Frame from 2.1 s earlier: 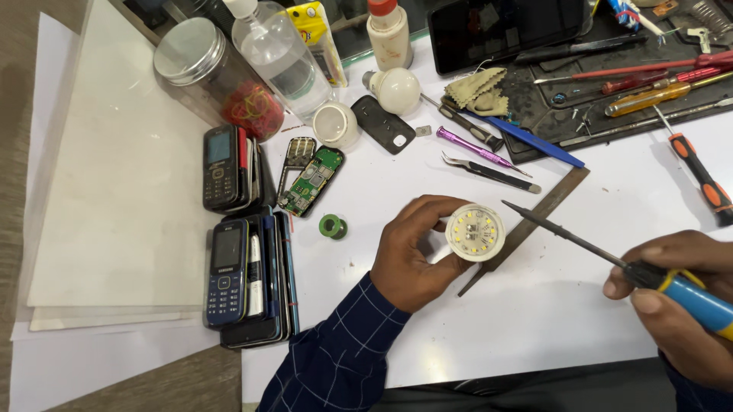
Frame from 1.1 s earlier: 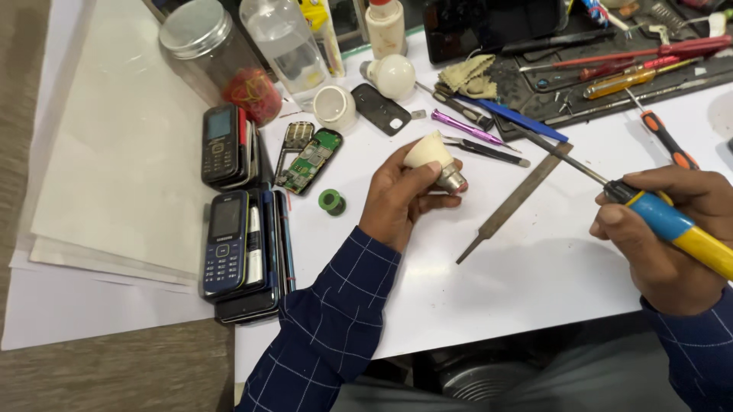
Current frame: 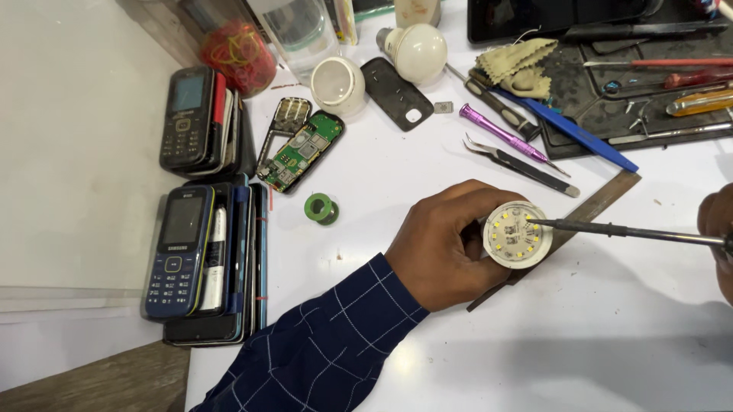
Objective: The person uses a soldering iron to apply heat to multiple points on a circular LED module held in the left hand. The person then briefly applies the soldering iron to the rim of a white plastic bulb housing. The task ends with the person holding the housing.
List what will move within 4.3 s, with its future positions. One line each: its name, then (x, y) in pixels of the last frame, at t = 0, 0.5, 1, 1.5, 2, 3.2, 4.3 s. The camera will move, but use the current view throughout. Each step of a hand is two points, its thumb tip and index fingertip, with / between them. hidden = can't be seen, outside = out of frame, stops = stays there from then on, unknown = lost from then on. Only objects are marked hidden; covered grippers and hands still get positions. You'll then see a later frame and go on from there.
blue and yellow soldering iron: (724, 243) (715, 250) (711, 247) (709, 243) (711, 246) stops
left hand: (526, 267)/(527, 212) (520, 271)/(525, 211) (520, 270)/(524, 211) (516, 274)/(523, 213) (514, 275)/(524, 214) (514, 278)/(526, 218) (508, 279)/(523, 218)
right hand: (697, 231)/(690, 218) (690, 233)/(678, 223) (692, 232)/(677, 225) (682, 216)/(674, 215) (683, 230)/(670, 222) (686, 247)/(659, 231) (686, 248)/(658, 228)

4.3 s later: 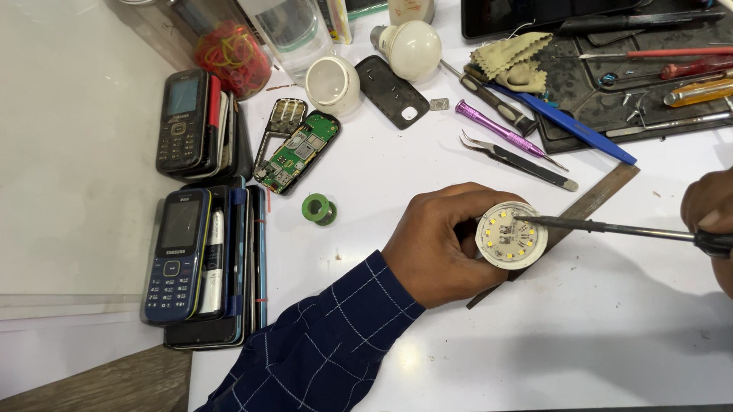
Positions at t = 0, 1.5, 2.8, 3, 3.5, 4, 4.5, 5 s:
right hand: (687, 239)/(659, 219) (689, 244)/(658, 218) (693, 243)/(660, 215) (675, 234)/(648, 213) (677, 232)/(656, 214) stops

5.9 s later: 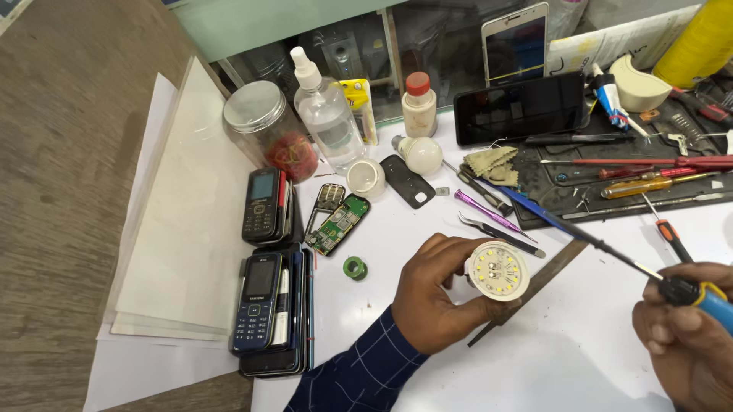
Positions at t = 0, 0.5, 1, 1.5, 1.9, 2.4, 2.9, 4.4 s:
blue and yellow soldering iron: (678, 290) (718, 320) (718, 328) (696, 333) (702, 326) (698, 318) (715, 322) (660, 321)
bulb base with round LED module: (497, 270) (509, 285) (511, 295) stops
left hand: (510, 309)/(495, 245) (510, 316)/(494, 258) (512, 321)/(499, 267) (510, 322)/(502, 271) stops
right hand: (687, 309)/(681, 294) outside/(713, 318) outside/(706, 326) (715, 346)/(700, 321) (723, 344)/(703, 316) (729, 332)/(708, 321) outside/(714, 318) (682, 337)/(667, 305)

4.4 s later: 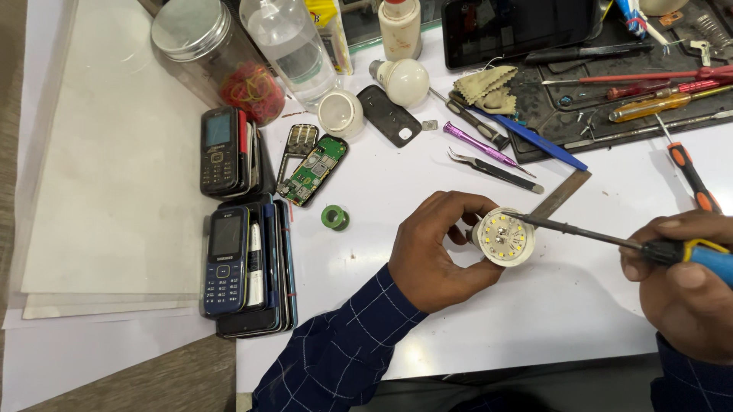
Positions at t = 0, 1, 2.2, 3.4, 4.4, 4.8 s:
blue and yellow soldering iron: (662, 251) (668, 247) (654, 254) (657, 260) (643, 251) (646, 258)
bulb base with round LED module: (504, 237) (468, 243) (468, 250) (467, 248) (476, 261) (474, 253)
left hand: (503, 263)/(495, 213) (496, 265)/(472, 224) (491, 271)/(475, 230) (491, 267)/(470, 227) (489, 283)/(473, 242) (487, 273)/(475, 227)
right hand: (685, 265)/(671, 234) (693, 251)/(672, 241) (685, 252)/(660, 245) (686, 245)/(661, 248) (673, 244)/(654, 251) (676, 243)/(659, 253)

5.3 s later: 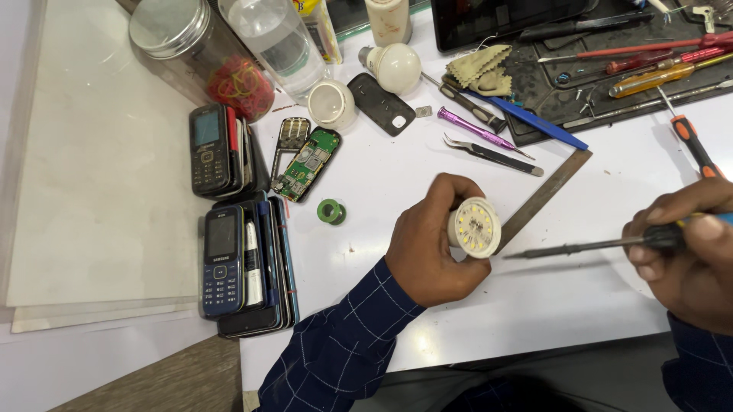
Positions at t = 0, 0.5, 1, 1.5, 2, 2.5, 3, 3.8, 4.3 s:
blue and yellow soldering iron: (664, 237) (701, 203) (643, 226) (647, 228) (649, 233) (647, 232) (643, 233) (683, 217) (677, 217)
bulb base with round LED module: (474, 228) (468, 200) (473, 206) (482, 210) (484, 211) (482, 210) (481, 210) (489, 213) (489, 213)
white plastic bulb dome housing: (331, 104) (331, 104) (331, 104) (331, 104) (331, 104) (331, 104) (331, 104) (331, 104) (342, 94)
left hand: (481, 256)/(473, 200) (486, 216)/(460, 187) (490, 228)/(470, 194) (497, 228)/(482, 199) (490, 229)/(487, 197) (489, 230)/(486, 196) (487, 230)/(486, 197) (388, 154)/(357, 120) (366, 118)/(342, 110)
right hand: (700, 218)/(670, 227) outside/(700, 217) (675, 228)/(664, 204) (665, 239)/(654, 223) (663, 229)/(652, 214) (666, 233)/(647, 211) (665, 237)/(657, 228) (705, 224)/(685, 221) (701, 225)/(684, 216)

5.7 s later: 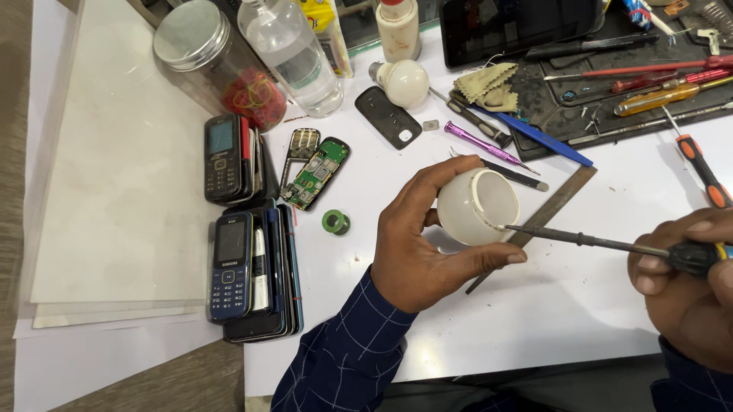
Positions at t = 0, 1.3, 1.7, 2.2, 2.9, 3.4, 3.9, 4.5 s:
blue and yellow soldering iron: (689, 257) (665, 259) (666, 258) (731, 202) (706, 204) (709, 175) (723, 206) (689, 216)
white plastic bulb dome housing: (478, 206) (471, 205) (477, 209) (544, 245) (585, 253) (581, 256) (568, 231) (560, 234)
left hand: (519, 261)/(477, 163) (519, 254)/(467, 170) (524, 260)/(472, 169) (592, 297)/(538, 206) (633, 308)/(571, 221) (616, 316)/(571, 222) (595, 293)/(552, 191) (599, 301)/(539, 200)
right hand: (713, 262)/(695, 245) (701, 267)/(680, 254) (703, 269)/(682, 252) (690, 238)/(695, 206) (614, 252)/(706, 212) (638, 234)/(729, 183) (651, 264)/outside (616, 257)/(704, 225)

